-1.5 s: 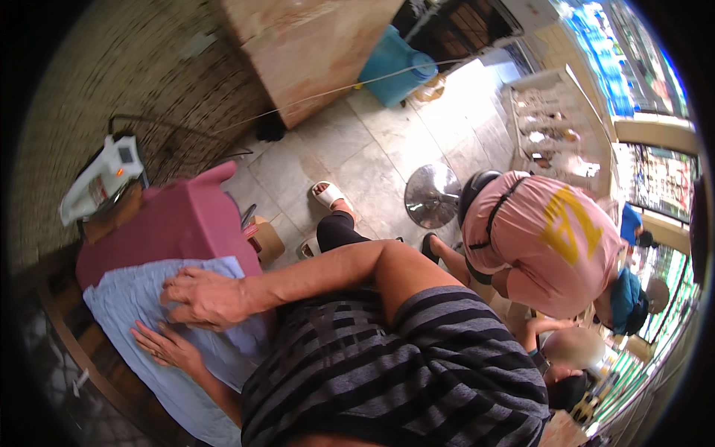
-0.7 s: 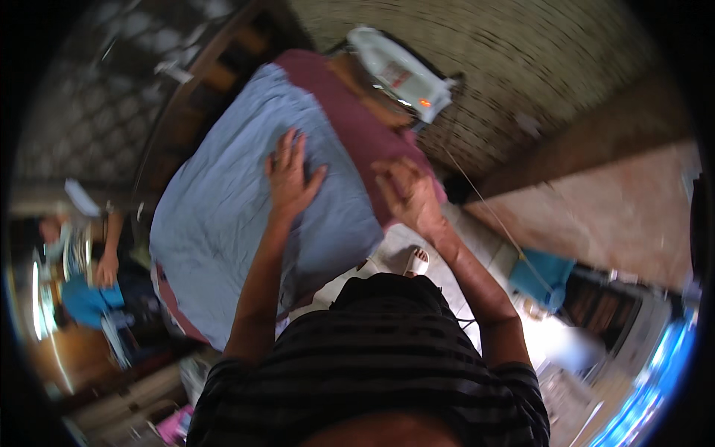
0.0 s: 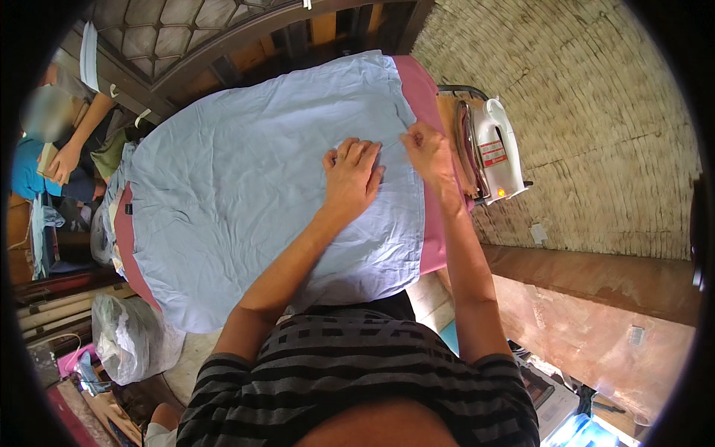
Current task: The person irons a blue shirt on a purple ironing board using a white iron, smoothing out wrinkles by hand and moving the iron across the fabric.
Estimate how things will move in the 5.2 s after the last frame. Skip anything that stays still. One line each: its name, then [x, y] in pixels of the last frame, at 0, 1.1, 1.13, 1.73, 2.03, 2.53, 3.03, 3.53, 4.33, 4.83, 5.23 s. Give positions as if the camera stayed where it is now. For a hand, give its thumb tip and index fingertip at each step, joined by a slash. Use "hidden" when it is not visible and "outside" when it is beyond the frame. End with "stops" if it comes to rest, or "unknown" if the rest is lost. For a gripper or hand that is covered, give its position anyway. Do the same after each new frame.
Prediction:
white clothes iron: [493, 152] [493, 152] [493, 152] [493, 152] [493, 152] [493, 152] [493, 152] [493, 152] [490, 152] [452, 200] [413, 156]
light blue shirt: [274, 184] [278, 203] [276, 204] [270, 198] [273, 197] [270, 198] [279, 198] [274, 195] stops
left hand: [380, 170]/[379, 148] [310, 172]/[308, 146] [291, 175]/[286, 150] [160, 192]/[155, 199] [151, 196]/[147, 200] [169, 213]/[158, 220] [154, 222]/[150, 224] [369, 176]/[369, 156] [382, 177]/[379, 143] [382, 173]/[381, 142] [331, 158]/[330, 131]
right hand: [400, 138]/[409, 136] [422, 173]/[419, 152] [421, 170]/[419, 149] [424, 157]/[420, 143] [426, 158]/[422, 145] [428, 157]/[424, 143] [425, 160]/[421, 146] [416, 164]/[414, 147] [494, 127]/[498, 136] [462, 183]/[472, 180] [413, 140]/[430, 139]

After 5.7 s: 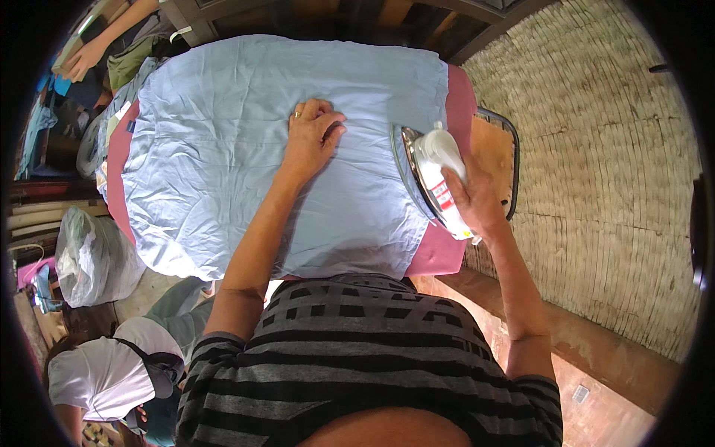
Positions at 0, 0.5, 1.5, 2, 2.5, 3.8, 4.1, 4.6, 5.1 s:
white clothes iron: [439, 182] [407, 158] [375, 145] [356, 119] [411, 158] [312, 116] [384, 128] [388, 129] [368, 131]
left hand: [341, 129]/[343, 120] [333, 123]/[333, 116] [148, 123]/[149, 130] [154, 121]/[153, 127] [153, 117]/[152, 121] [152, 120]/[151, 126] [146, 121]/[145, 126] stops
right hand: [444, 169]/[457, 169] [416, 159]/[429, 148] [392, 153]/[398, 129] [366, 112]/[379, 99] [418, 150]/[429, 137] [306, 118]/[327, 102] [387, 131]/[401, 116] [394, 135]/[409, 119] [373, 136]/[385, 115]

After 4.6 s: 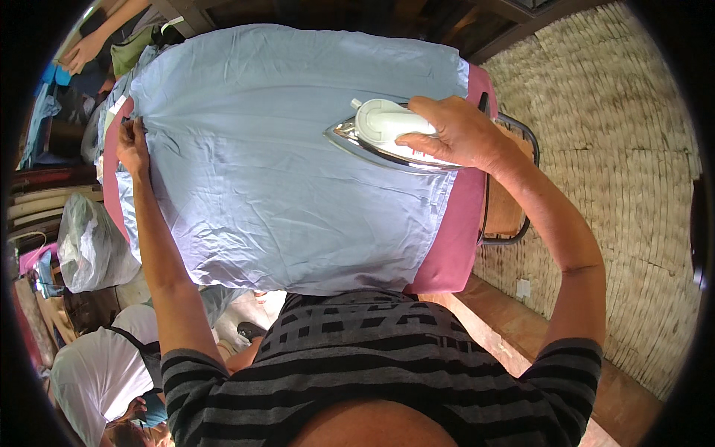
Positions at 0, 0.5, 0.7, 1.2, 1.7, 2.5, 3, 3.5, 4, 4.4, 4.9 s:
white clothes iron: [393, 134] [369, 136] [320, 134] [307, 124] [294, 144] [293, 147] [272, 163] [249, 147] [363, 157] [317, 146] [381, 195]
light blue shirt: [290, 160] [290, 160] [282, 163] [270, 158] [271, 156] [273, 159] [270, 156] [277, 151] [284, 149] [279, 153] [276, 147]
left hand: [138, 119]/[137, 124] [139, 117]/[140, 124] [140, 121]/[140, 125] [175, 136]/[168, 154] [166, 138]/[164, 148] [162, 135]/[158, 135] [162, 138]/[159, 131] [165, 138]/[161, 131] [161, 137]/[156, 130] [167, 138]/[146, 131] [297, 157]/[295, 118]
right hand: [400, 142]/[418, 123] [376, 144]/[391, 119] [320, 131]/[341, 109] [301, 115]/[324, 100] [290, 143]/[309, 121] [283, 142]/[303, 121] [257, 160]/[283, 139] [241, 148]/[262, 124] [357, 156]/[380, 139] [307, 144]/[335, 127] [381, 182]/[406, 181]

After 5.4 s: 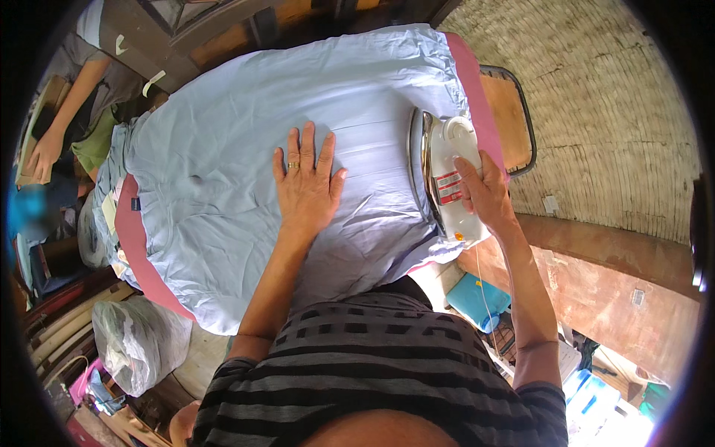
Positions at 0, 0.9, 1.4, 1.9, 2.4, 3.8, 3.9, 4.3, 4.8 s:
white clothes iron: [449, 179] [366, 169] [398, 158] [416, 150] [428, 145] [426, 148] [451, 151] [486, 181] [493, 187]
light blue shirt: [293, 173] [293, 173] [306, 155] [309, 155] [313, 153] [316, 163] stops
left hand: [342, 171]/[331, 136] [347, 190]/[353, 137] [390, 163]/[382, 131] [406, 155]/[404, 122] [414, 151]/[415, 119] [417, 144]/[412, 110] [425, 160]/[425, 114] [468, 206]/[479, 169] [392, 173]/[381, 135]
right hand: [456, 163]/[462, 174] [429, 164]/[430, 147] [448, 119]/[453, 122] [456, 139]/[460, 140] [459, 150]/[463, 152] [456, 191]/[456, 165] [456, 199]/[455, 157] [501, 181]/[496, 178] [499, 181]/[512, 176]

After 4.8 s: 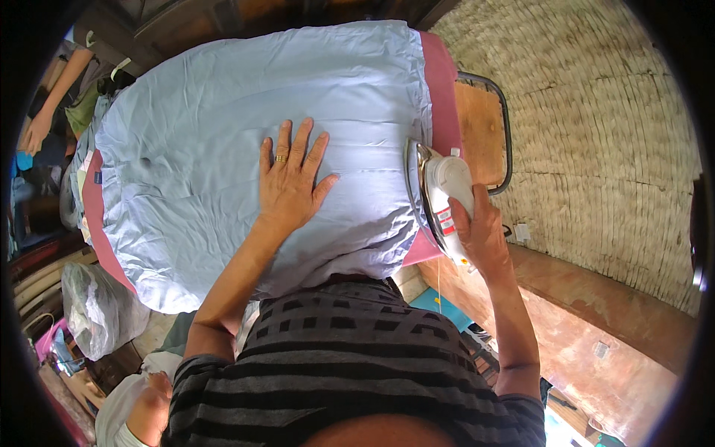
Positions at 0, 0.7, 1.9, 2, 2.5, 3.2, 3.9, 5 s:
white clothes iron: [445, 207] [452, 193] [442, 156] [443, 156] [355, 140] [386, 143] [364, 157] [331, 144]
light blue shirt: [263, 160] [263, 160] [263, 160] [263, 160] [263, 160] [263, 160] [248, 173] [241, 173]
left hand: [334, 176]/[326, 134] [333, 172]/[322, 133] [304, 155]/[288, 123] [304, 155]/[287, 123] [258, 163]/[232, 139] [253, 166]/[226, 143] [157, 191]/[147, 205] [155, 187]/[148, 176]
right hand: [452, 201]/[469, 197] [457, 182]/[469, 176] [437, 138]/[442, 129] [436, 133]/[441, 127] [347, 136]/[359, 114] [377, 145]/[389, 127] [370, 154]/[385, 137] [342, 142]/[355, 126]

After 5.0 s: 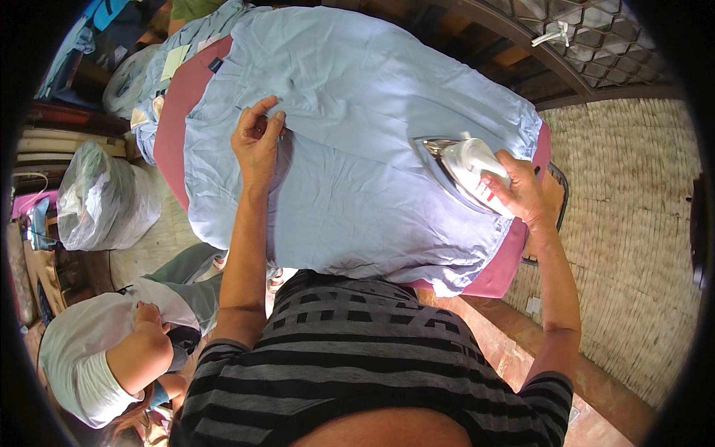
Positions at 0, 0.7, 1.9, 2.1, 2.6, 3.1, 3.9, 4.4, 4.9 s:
white clothes iron: [469, 174] [475, 185] [432, 168] [442, 161] [443, 149] [490, 164] [506, 185] [523, 203] [532, 252]
left hand: [281, 114]/[279, 100] [275, 116]/[267, 96] [274, 119]/[268, 104] [302, 114]/[292, 95] [353, 117]/[354, 92] [398, 162]/[398, 122] [386, 156]/[389, 117] [395, 154]/[400, 117] [467, 214]/[476, 181]
right hand: [481, 178]/[491, 171] [487, 190]/[496, 179] [437, 161]/[449, 155] [446, 152]/[459, 149] [441, 145]/[451, 138] [493, 157]/[502, 154] [511, 191]/[511, 177] [527, 196]/[528, 189] [543, 242]/[546, 239]

